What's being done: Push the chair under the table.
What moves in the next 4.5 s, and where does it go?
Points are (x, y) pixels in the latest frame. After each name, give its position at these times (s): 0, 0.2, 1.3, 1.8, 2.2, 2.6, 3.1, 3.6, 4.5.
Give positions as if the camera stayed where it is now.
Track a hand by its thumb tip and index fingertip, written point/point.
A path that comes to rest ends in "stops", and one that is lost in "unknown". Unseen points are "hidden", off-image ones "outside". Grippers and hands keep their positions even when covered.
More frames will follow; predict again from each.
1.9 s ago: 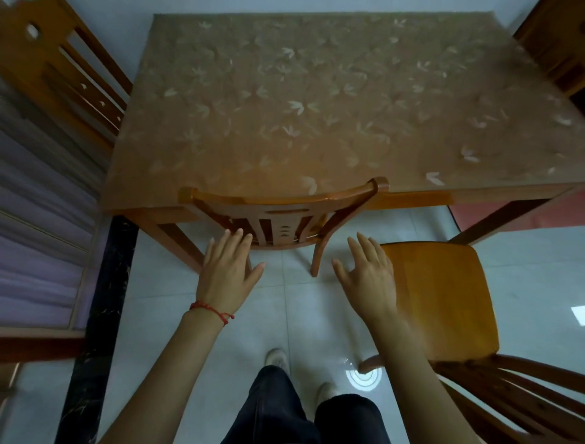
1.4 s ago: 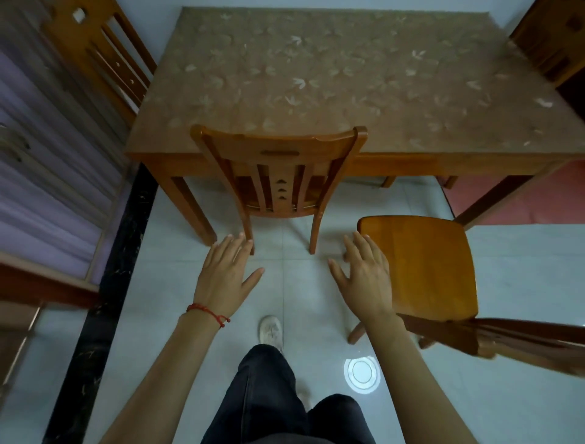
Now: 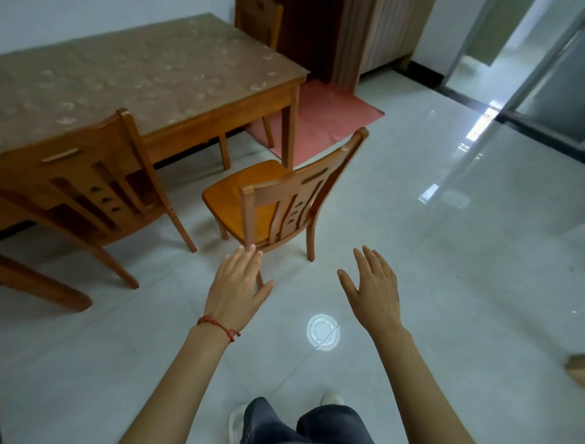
wooden dining chair: (274, 206) (274, 206) (274, 207) (273, 209) (272, 206) (260, 195) (240, 182) (229, 174) (222, 168)
left hand: (273, 284)/(256, 259) (313, 270)/(294, 245) (302, 189)/(289, 191) (288, 176)/(299, 176) (284, 165)/(295, 170) (267, 150)/(278, 155) (235, 126)/(244, 127) (212, 107)/(221, 108) (195, 94)/(205, 102)
right hand: (340, 270)/(357, 248) (381, 253)/(393, 232) (340, 155)/(340, 159) (335, 146)/(335, 162) (331, 142)/(333, 157) (312, 128)/(314, 141) (278, 109)/(281, 118) (254, 91)/(258, 98) (237, 78)/(240, 83)

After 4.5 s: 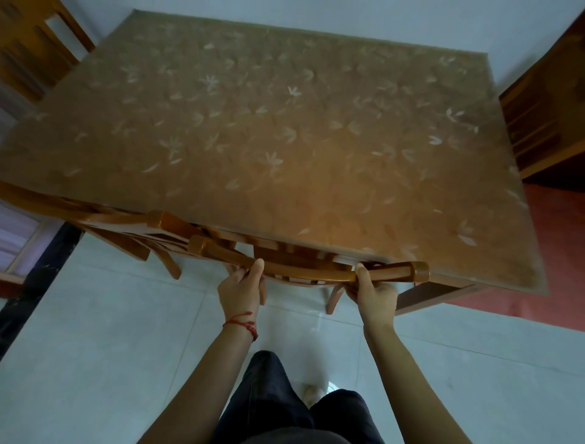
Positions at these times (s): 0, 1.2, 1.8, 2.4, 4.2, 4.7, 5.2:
wooden dining chair: (302, 270) (293, 277) (299, 279) (288, 269) hidden hidden (276, 251)
left hand: (259, 257)/(266, 274) (248, 263)/(244, 277) (240, 269)/(241, 277) (219, 251)/(226, 260) unknown
right hand: (358, 266)/(350, 284) (370, 290)/(359, 306) (366, 291)/(360, 308) (349, 276)/(340, 297) unknown

